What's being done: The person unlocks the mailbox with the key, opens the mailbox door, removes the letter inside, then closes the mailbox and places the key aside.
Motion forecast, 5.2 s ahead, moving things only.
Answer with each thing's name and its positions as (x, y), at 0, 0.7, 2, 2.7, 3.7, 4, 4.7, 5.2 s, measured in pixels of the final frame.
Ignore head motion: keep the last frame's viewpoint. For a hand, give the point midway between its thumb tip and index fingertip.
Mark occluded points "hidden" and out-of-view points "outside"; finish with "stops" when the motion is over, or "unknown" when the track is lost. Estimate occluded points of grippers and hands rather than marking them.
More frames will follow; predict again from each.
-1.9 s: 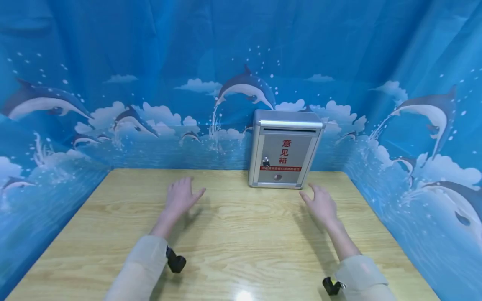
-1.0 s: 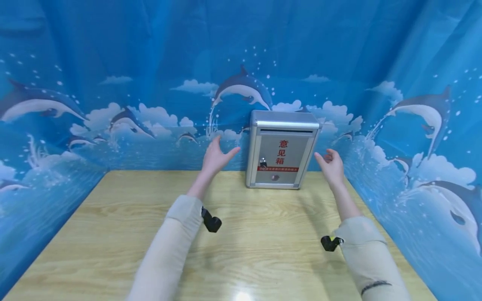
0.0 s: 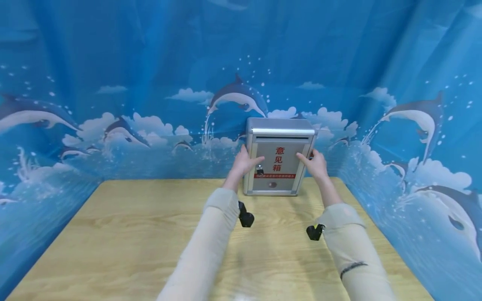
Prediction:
silver metal mailbox: (278, 158) (278, 158) (278, 156) (269, 158) (252, 169) (250, 173) stops
black-headed key: (260, 171) (260, 171) (257, 169) (248, 173) (230, 188) (227, 191) stops
left hand: (251, 149) (252, 147) (249, 144) (239, 148) (220, 162) (218, 164) (216, 167) (217, 145)
right hand: (303, 152) (301, 151) (301, 150) (294, 152) (278, 164) (275, 166) (273, 167) (281, 172)

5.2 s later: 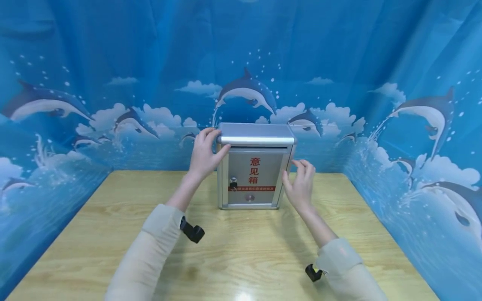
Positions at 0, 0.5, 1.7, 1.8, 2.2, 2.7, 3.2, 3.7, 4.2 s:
left hand: (225, 138) (234, 139) stops
right hand: (287, 165) (252, 195) (231, 187) (231, 188) (231, 187) (232, 187) (233, 186) stops

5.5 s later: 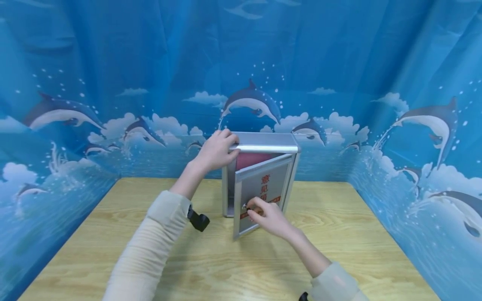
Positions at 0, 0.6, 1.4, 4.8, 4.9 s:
black-headed key: (248, 209) (260, 222) (278, 228) hidden hidden
left hand: (238, 148) (238, 148) (238, 147) (260, 182) (259, 181)
right hand: (246, 211) (259, 222) (278, 228) (335, 207) (335, 208)

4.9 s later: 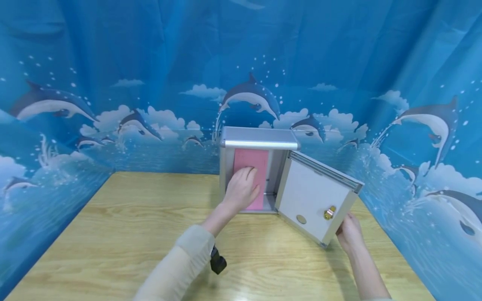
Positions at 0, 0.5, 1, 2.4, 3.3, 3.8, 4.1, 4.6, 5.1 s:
pink envelope: (252, 177) (252, 177) (253, 179) (257, 180) (262, 182) (262, 183) (261, 188) (257, 185) (259, 178)
left hand: (258, 178) (253, 173) (244, 166) (243, 170) (255, 179) (256, 181) (255, 182) (250, 179) (250, 181)

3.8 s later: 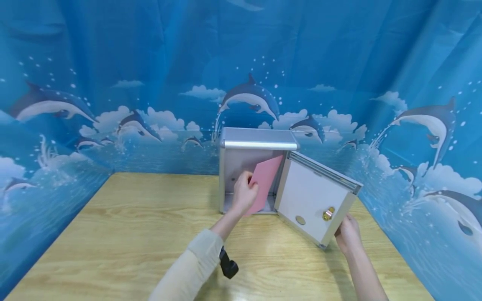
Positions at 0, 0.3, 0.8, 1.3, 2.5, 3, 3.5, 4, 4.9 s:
pink envelope: (261, 184) (260, 188) (256, 185) (258, 179) (247, 208) (244, 221) (246, 227) (248, 232) (249, 235)
left hand: (255, 181) (254, 183) (249, 179) (250, 182) (264, 211) (262, 222) (260, 231) (259, 240) (259, 250)

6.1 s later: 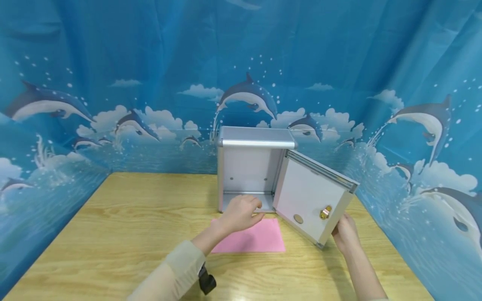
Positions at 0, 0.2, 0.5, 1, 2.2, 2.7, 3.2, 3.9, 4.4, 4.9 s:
black-headed key: hidden hidden hidden hidden hidden hidden hidden (295, 227) (279, 225) (264, 221)
left hand: (262, 212) (260, 206) (258, 195) (244, 165) (239, 146) stops
right hand: (330, 205) (330, 204) (330, 205) (330, 205) (330, 204) (327, 210) (319, 217) (296, 226) (280, 227) (265, 222)

